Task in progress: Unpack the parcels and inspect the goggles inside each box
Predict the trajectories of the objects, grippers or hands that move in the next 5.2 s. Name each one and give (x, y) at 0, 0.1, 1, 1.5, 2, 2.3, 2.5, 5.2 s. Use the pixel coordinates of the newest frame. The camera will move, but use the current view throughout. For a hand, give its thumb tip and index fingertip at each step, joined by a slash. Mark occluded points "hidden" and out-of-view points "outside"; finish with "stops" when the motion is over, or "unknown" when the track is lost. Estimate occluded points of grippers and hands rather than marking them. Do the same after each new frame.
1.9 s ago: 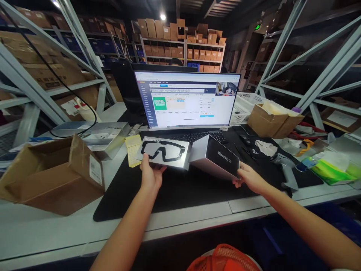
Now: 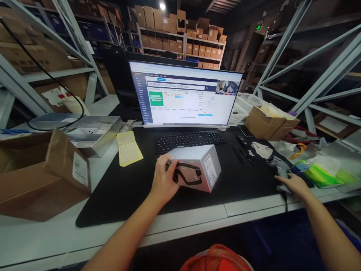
goggles box with printed goggles picture: (195, 169) (194, 170) (191, 167) (185, 167) (185, 167) (186, 171) (185, 171) (167, 176)
left hand: (179, 172)/(177, 158) (178, 172)/(180, 161) (175, 173)/(180, 157) (172, 179)/(176, 161) (166, 163)/(164, 159) (165, 166)/(161, 157) (163, 165)/(158, 155) (130, 126)/(127, 127)

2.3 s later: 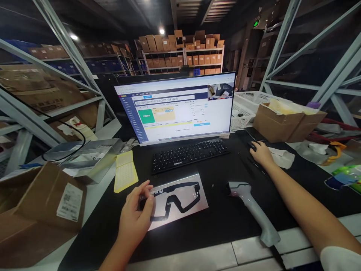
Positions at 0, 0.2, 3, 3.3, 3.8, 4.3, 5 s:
goggles box with printed goggles picture: (176, 200) (175, 200) (145, 214) stops
yellow sticker sheet: (125, 171) (125, 171) (120, 167) (112, 160) (130, 160) (141, 152) (148, 153)
left hand: (151, 195)/(149, 183) (149, 194)/(145, 181) (121, 150)/(120, 151) (112, 157)/(112, 149) (129, 154)/(143, 149) (141, 155)/(152, 148) (145, 158)/(151, 160)
right hand: (252, 148)/(252, 142) (251, 149)/(252, 143) (261, 144)/(262, 140) (250, 135)/(248, 131) (133, 134)/(133, 136) (146, 137)/(143, 142) (153, 140)/(148, 143)

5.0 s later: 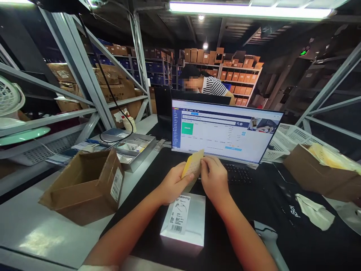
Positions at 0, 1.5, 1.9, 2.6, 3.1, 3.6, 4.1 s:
left hand: (194, 174)/(195, 174) (195, 177)/(198, 178) (194, 176)/(195, 180) (194, 174)/(197, 171) (194, 174)/(197, 171) (193, 173)/(197, 167) (189, 167)/(194, 163)
right hand: (205, 161)/(199, 161) (205, 163)/(202, 166) (204, 162)/(199, 166) (205, 161)/(201, 163) (204, 163)/(201, 163) (205, 162)/(203, 166) (199, 196)/(201, 202)

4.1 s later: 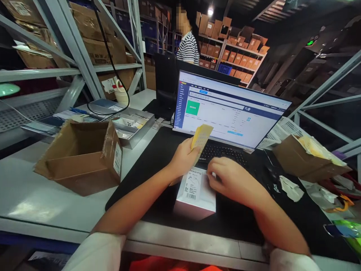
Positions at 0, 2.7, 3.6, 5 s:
goggles box with printed goggles picture: (195, 195) hidden (193, 196) (188, 187)
yellow sticker sheet: (200, 140) (202, 143) (189, 142) (354, 253)
left hand: (199, 146)/(203, 143) (200, 150)/(205, 151) (191, 138)/(191, 136) unknown

